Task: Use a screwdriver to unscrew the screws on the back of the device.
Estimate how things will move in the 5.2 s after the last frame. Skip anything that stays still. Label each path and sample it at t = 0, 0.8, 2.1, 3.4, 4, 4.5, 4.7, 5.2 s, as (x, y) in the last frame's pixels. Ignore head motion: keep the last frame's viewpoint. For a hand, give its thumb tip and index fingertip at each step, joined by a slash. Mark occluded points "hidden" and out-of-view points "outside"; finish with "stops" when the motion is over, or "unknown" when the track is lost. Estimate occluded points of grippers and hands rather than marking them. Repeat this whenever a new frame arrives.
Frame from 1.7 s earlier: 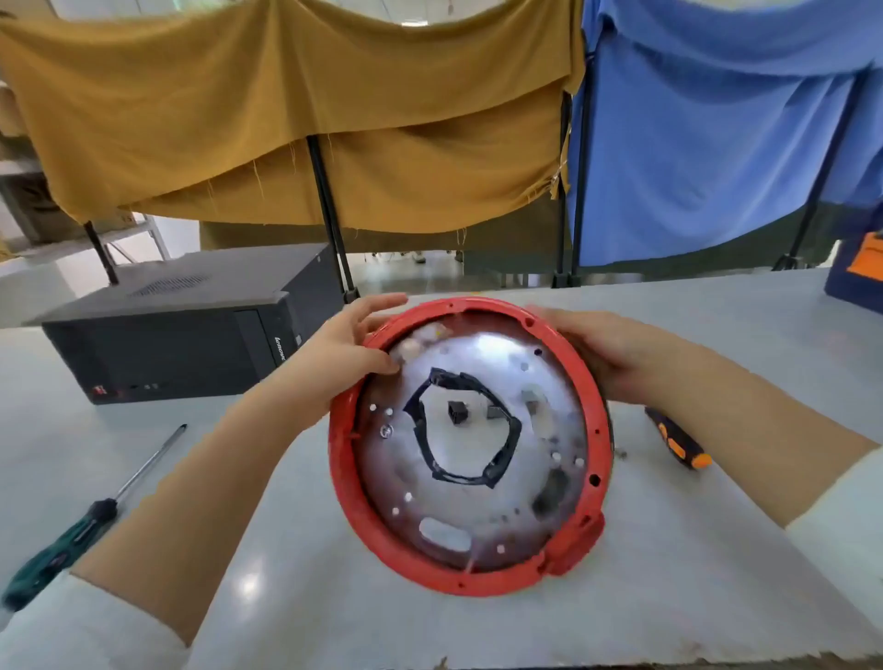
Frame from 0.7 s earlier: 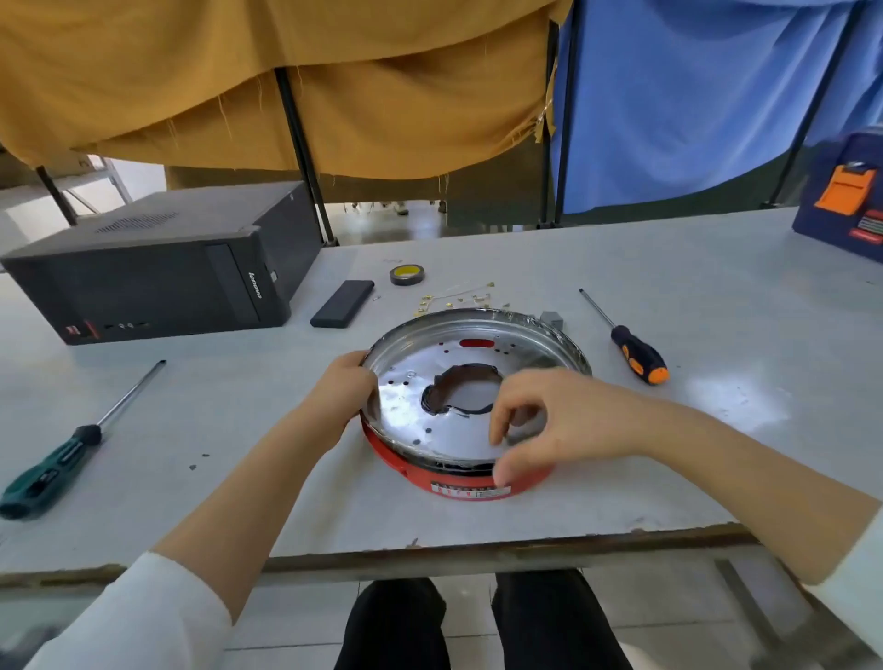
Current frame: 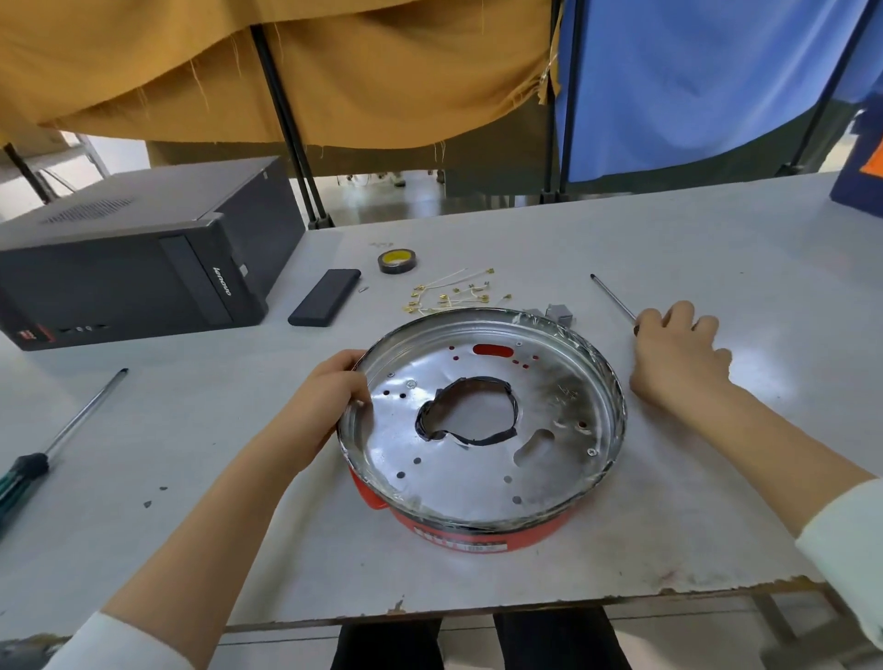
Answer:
round red appliance base with metal plate: (481, 426) (480, 426) (471, 436) (466, 438) (482, 435) (488, 437) (488, 446) (488, 445)
navy and orange screwdriver: (635, 321) (503, 180) (377, 226) (358, 226) (342, 216) (338, 224) (351, 223) (342, 230)
left hand: (359, 402)/(385, 369) (371, 385)/(393, 368) (362, 377)/(369, 394) (361, 380)/(347, 401) (365, 387)/(372, 399) (368, 390)/(399, 379) (369, 387)/(395, 384) (371, 387)/(404, 375)
right hand: (664, 362)/(652, 331) (553, 151)/(572, 132) (369, 125)/(392, 120) (335, 124)/(376, 121) (306, 135)/(329, 123) (301, 161)/(324, 145) (305, 132)/(360, 144) (300, 142)/(346, 148)

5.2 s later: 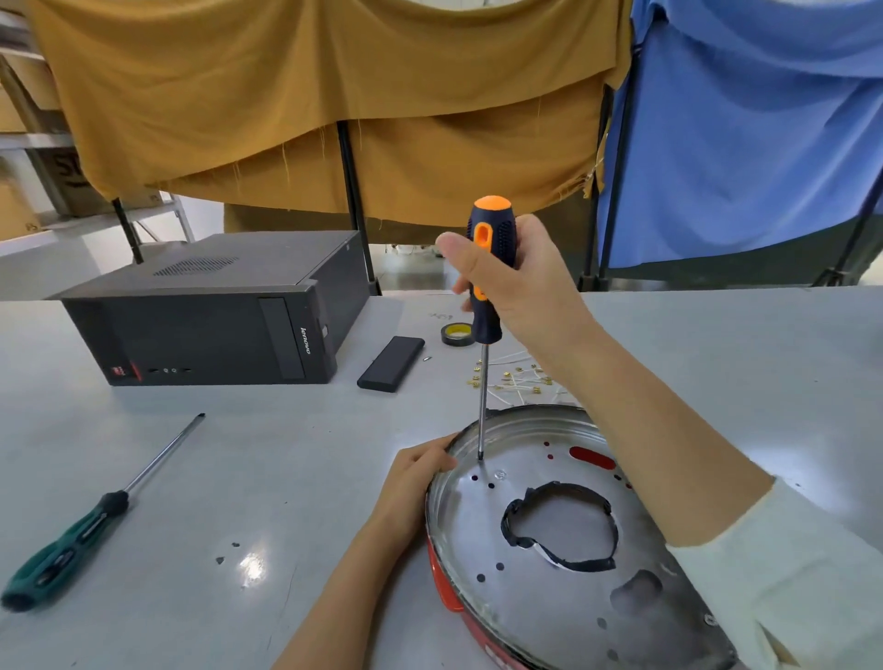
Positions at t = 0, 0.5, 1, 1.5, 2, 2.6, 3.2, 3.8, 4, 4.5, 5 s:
navy and orange screwdriver: (486, 323) (493, 326) (500, 326) (503, 324) (495, 323) (505, 329) (507, 325) stops
left hand: (456, 464)/(486, 454) (455, 465)/(487, 450) (455, 464)/(482, 455) (453, 465)/(463, 468) (456, 464)/(462, 470) (460, 465)/(491, 451) (458, 468)/(486, 456) (459, 467)/(490, 457) (459, 466)/(487, 456) (460, 467)/(493, 452) (460, 467)/(482, 461)
right hand: (448, 244)/(479, 249) (470, 214)/(471, 261) (463, 255)/(492, 253) (478, 239)/(503, 254) (478, 256)/(488, 250) (465, 254)/(491, 281) (463, 256)/(492, 259) (450, 262)/(482, 268) (463, 256)/(499, 249) (465, 244)/(494, 249) (471, 251)/(500, 243)

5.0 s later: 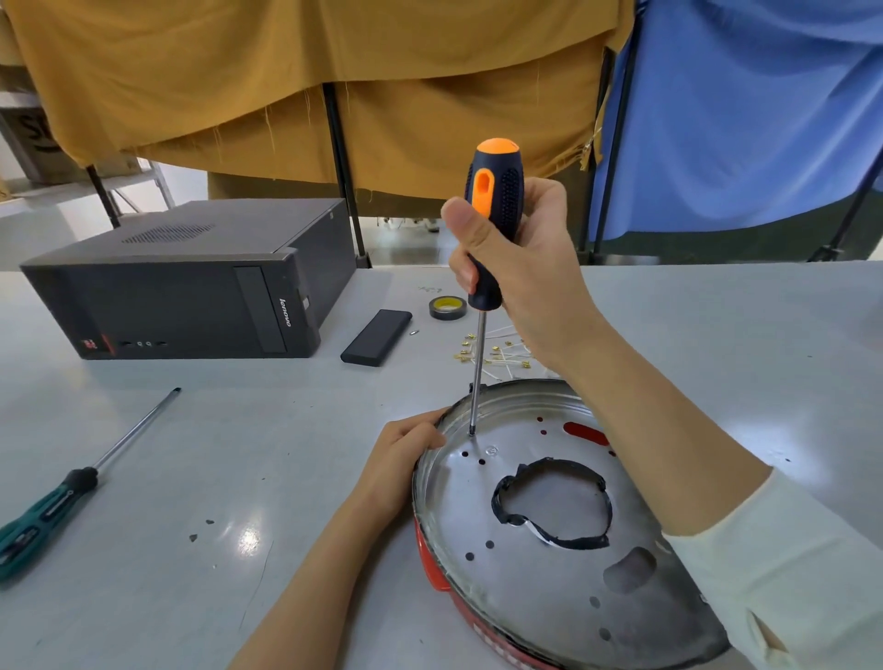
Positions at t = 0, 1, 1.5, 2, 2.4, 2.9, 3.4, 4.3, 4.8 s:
right hand: (451, 207)/(485, 201) (498, 181)/(476, 197) (519, 182)/(477, 187) (504, 183)/(461, 198) (496, 191)/(463, 201) (483, 196)/(465, 198) (485, 189)/(457, 199) (479, 192)/(457, 205) (496, 190)/(456, 201)

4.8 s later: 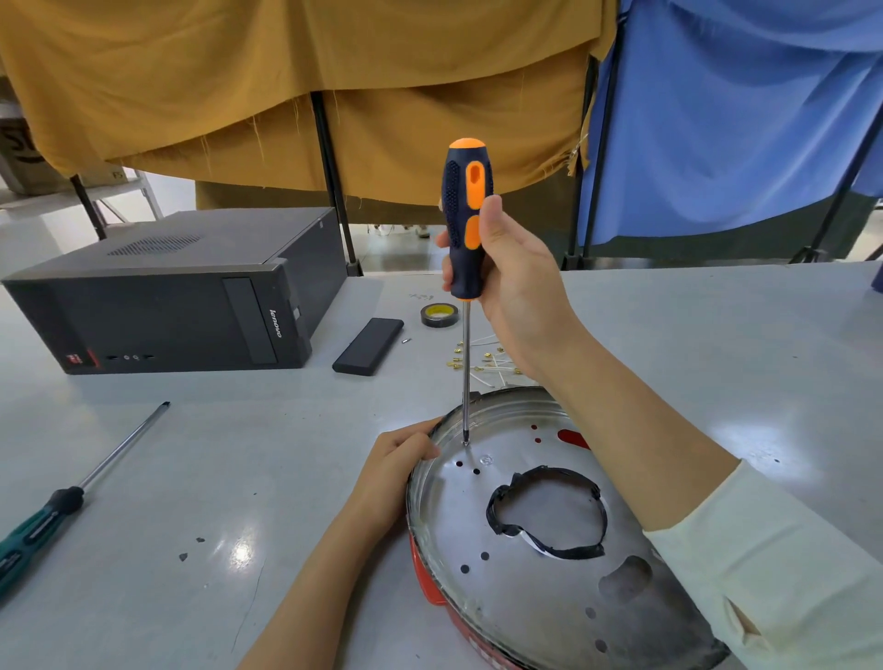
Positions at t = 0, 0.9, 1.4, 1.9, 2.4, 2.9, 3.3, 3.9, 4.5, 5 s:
round red appliance base with metal plate: (561, 531) (562, 530) (561, 529) (562, 528) (566, 528) (566, 528) (566, 528) (566, 528) (569, 530) (517, 523)
navy and orange screwdriver: (466, 286) (470, 285) (474, 286) (471, 284) (484, 279) (522, 238) (574, 244) (518, 381) (560, 305) (585, 289)
small screw: (466, 442) (466, 443) (467, 441) (466, 441) (469, 440) (451, 405) hidden hidden (407, 362) (407, 362)
left hand: (436, 454)/(469, 441) (436, 457)/(463, 448) (436, 457)/(461, 448) (438, 456)/(475, 437) (442, 445)/(465, 397) (450, 409)/(455, 408) (375, 397)/(384, 398) (393, 361)/(401, 362) (500, 391)/(506, 391) (393, 446)/(405, 410)
right hand: (485, 201)/(445, 212) (478, 193)/(446, 214) (440, 223)/(466, 215) (456, 219)/(462, 214) (466, 219)/(470, 210) (506, 165)/(512, 174) (560, 232)/(553, 235) (518, 405)/(487, 380) (525, 313)/(528, 300) (557, 277)/(602, 323)

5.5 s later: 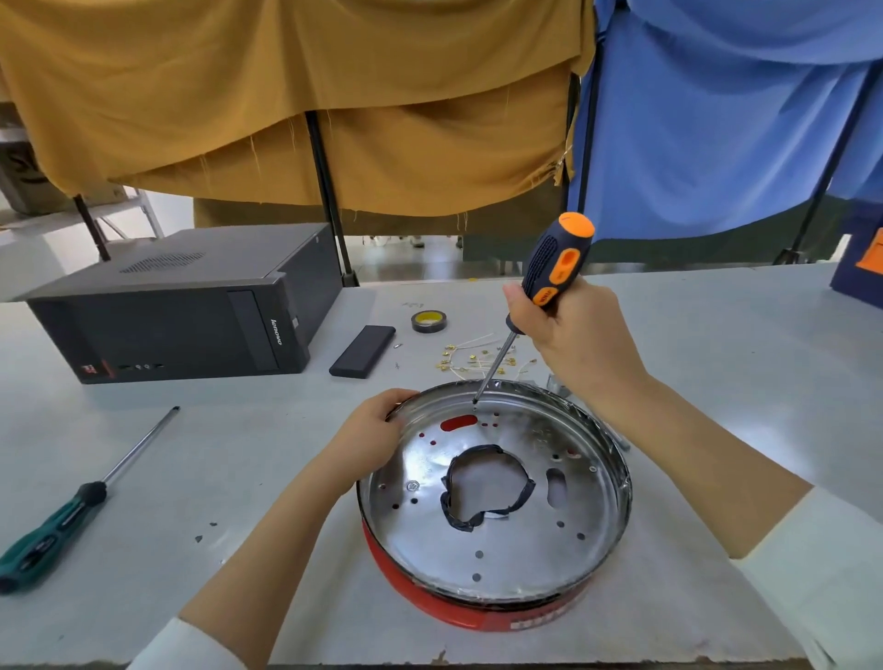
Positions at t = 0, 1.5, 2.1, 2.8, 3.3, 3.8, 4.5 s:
navy and orange screwdriver: (524, 312) (480, 310) (488, 300) (483, 284) (479, 293) (494, 292) (499, 291)
right hand: (510, 287)/(538, 322) (449, 275)/(473, 302) (466, 266)/(491, 294) (458, 255)/(470, 261) (441, 256)/(470, 264) (447, 254)/(473, 250) (483, 236)/(497, 239)

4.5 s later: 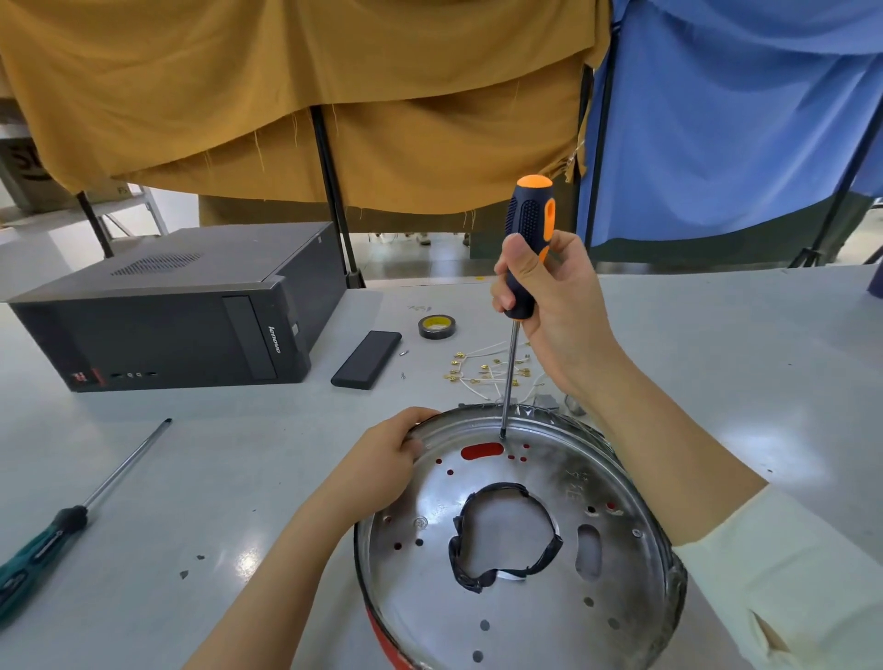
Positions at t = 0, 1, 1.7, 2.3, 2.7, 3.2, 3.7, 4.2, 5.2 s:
right hand: (504, 242)/(518, 244) (533, 216)/(496, 240) (507, 243)/(502, 247) (519, 238)/(501, 246) (488, 253)/(500, 253) (494, 254)/(503, 253) (499, 247)/(512, 250) (548, 236)/(492, 252) (540, 239)/(502, 248)

